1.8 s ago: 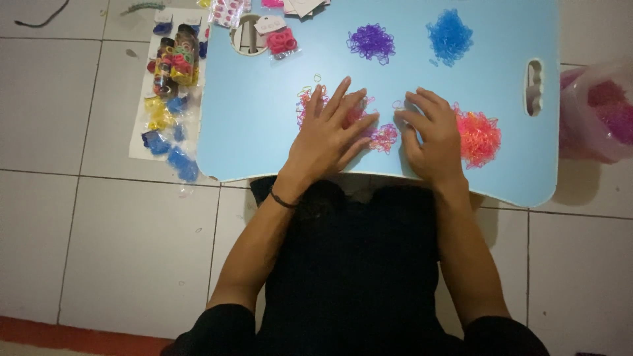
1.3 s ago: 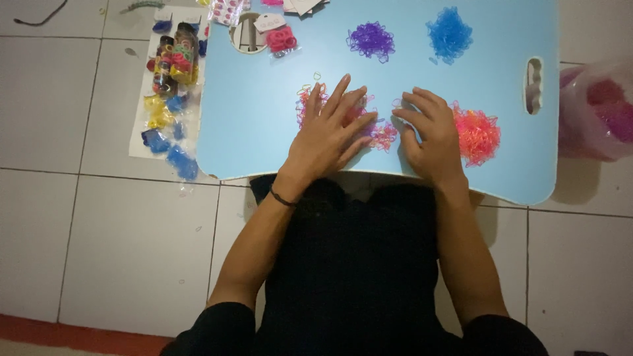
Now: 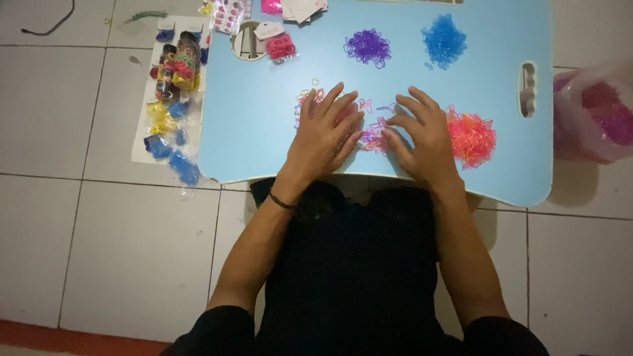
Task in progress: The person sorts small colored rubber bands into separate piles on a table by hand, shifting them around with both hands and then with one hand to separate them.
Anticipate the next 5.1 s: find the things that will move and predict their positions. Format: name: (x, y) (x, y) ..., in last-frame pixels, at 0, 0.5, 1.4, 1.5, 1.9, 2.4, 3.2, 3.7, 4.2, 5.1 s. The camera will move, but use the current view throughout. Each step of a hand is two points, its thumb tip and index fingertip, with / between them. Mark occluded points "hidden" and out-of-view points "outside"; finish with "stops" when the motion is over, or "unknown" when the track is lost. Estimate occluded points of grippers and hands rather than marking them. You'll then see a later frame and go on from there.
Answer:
left hand: (361, 133)/(364, 114) (362, 135)/(365, 115) (364, 137)/(363, 108) (365, 138)/(365, 110) (363, 138)/(365, 118) (363, 136)/(372, 114) (334, 186)/(330, 176) (346, 175)/(360, 170) (369, 256)/(394, 261) (353, 140)/(360, 122)
right hand: (383, 130)/(386, 123) (372, 140)/(379, 126) (371, 137)/(386, 104) (373, 136)/(387, 109) (385, 128)/(389, 128) (380, 138)/(374, 128) (384, 134)/(382, 124) (384, 133)/(382, 123) (389, 132)/(389, 123) (380, 133)/(380, 123)

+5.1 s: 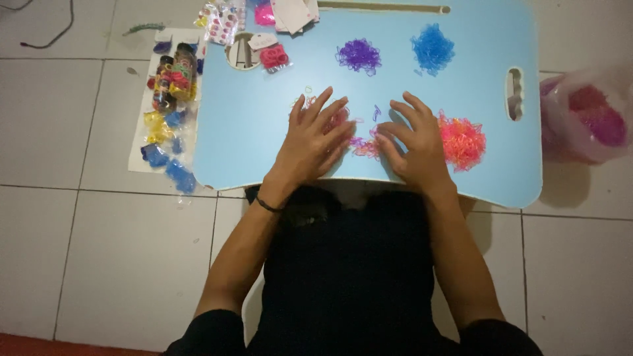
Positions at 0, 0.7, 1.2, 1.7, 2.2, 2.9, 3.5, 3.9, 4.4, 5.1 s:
right hand: (377, 136)/(376, 126) (367, 146)/(366, 130) (368, 147)/(365, 136) (368, 145)/(365, 133) (370, 142)/(367, 127) (364, 145)/(365, 126) (362, 147)/(361, 128) (366, 138)/(371, 123) (381, 128)/(386, 114) (393, 125)/(387, 124)

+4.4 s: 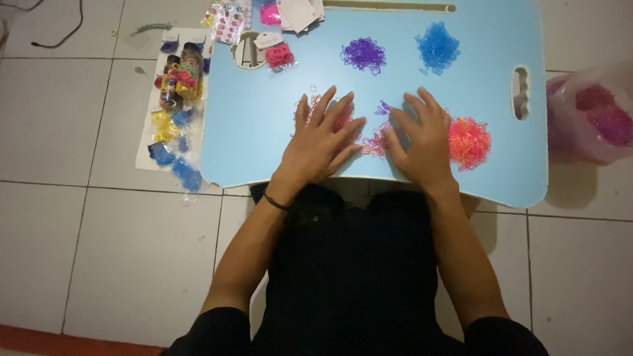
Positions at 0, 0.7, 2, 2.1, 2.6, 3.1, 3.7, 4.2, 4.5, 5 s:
left hand: (358, 147)/(364, 120) (354, 141)/(356, 124) (352, 140)/(354, 127) (353, 140)/(354, 127) (352, 140)/(355, 127) (352, 140)/(354, 127) (351, 140)/(353, 126) (353, 145)/(357, 129) (354, 146)/(358, 130) (362, 159)/(370, 140)
right hand: (383, 129)/(388, 114) (395, 126)/(390, 124) (393, 124)/(393, 126) (389, 124)/(391, 123) (395, 119)/(396, 124) (390, 121)/(395, 124) (399, 110)/(398, 108) (375, 151)/(372, 134) (385, 142)/(380, 130) (386, 142)/(383, 128)

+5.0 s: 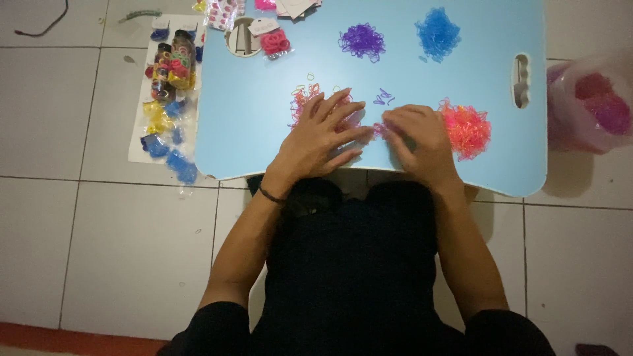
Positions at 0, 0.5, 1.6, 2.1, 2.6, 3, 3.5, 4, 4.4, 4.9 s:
small bunch of pink rubber bands: (384, 130) (391, 131) hidden hidden hidden hidden (397, 124) stops
left hand: (361, 148)/(370, 129) (362, 151)/(373, 127) (362, 144)/(368, 126) (364, 148)/(372, 128) (362, 148)/(371, 126) (364, 148)/(376, 125) (359, 140)/(366, 118) (357, 136)/(362, 118) stops
right hand: (386, 131)/(383, 116) (382, 128)/(384, 124) (374, 137)/(375, 124) (376, 136)/(378, 125) (375, 137)/(375, 125) (376, 137)/(376, 126) (374, 138)/(376, 128) (362, 152)/(359, 126) (370, 137)/(379, 110) (364, 148)/(368, 124)

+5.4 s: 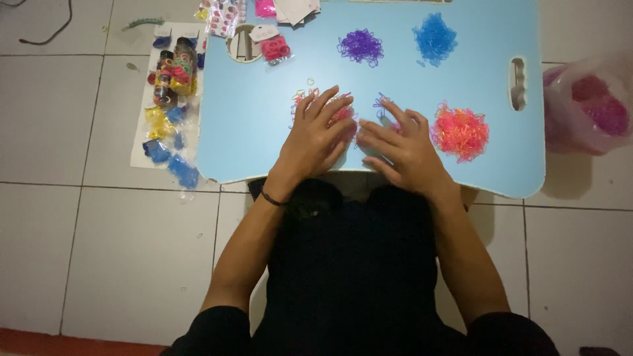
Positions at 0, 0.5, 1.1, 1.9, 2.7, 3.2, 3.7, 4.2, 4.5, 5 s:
small bunch of pink rubber bands: (397, 129) hidden hidden (398, 132) (412, 122) (422, 129) (425, 129) (429, 140) hidden hidden
left hand: (351, 136)/(356, 122) (357, 154)/(359, 148) (357, 149)/(353, 149) (359, 146)/(367, 116) (357, 139)/(362, 115) (355, 137)/(360, 114) (354, 136)/(358, 114) (353, 136)/(357, 114) (352, 135)/(357, 112) (297, 101)/(304, 85)
right hand: (362, 156)/(357, 134) (361, 157)/(358, 139) (360, 155)/(362, 136) (372, 142)/(378, 138) (381, 149)/(382, 137) (384, 147)/(384, 140) (405, 126)/(408, 121) (360, 154)/(380, 109) (391, 127)/(422, 83) (378, 132)/(393, 93)

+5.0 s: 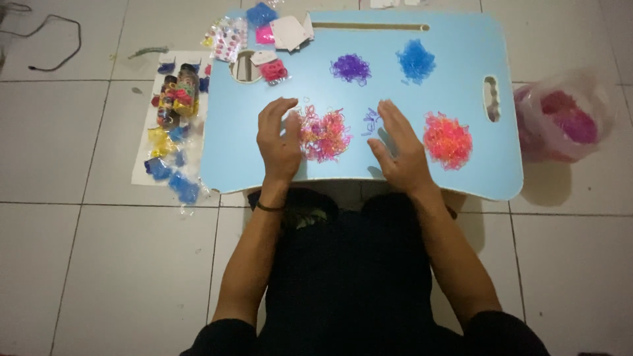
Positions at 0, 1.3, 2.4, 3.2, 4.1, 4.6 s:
pile of mixed-color rubber bands: (321, 133) (319, 133) (319, 131) (330, 137) (354, 110) (360, 108)
small bunch of purple rubber bands: (372, 121) (371, 121) hidden (367, 73) stops
left hand: (294, 114)/(301, 101) (321, 127)/(318, 104) (329, 138)/(320, 101) (343, 162)/(365, 133) (367, 124)/(367, 85) (373, 120)/(378, 94)
right hand: (368, 141)/(380, 106) (364, 141)/(377, 108) (338, 65)/(363, 36) (391, 82)/(401, 52) (368, 69)/(355, 55) (365, 80)/(382, 98)

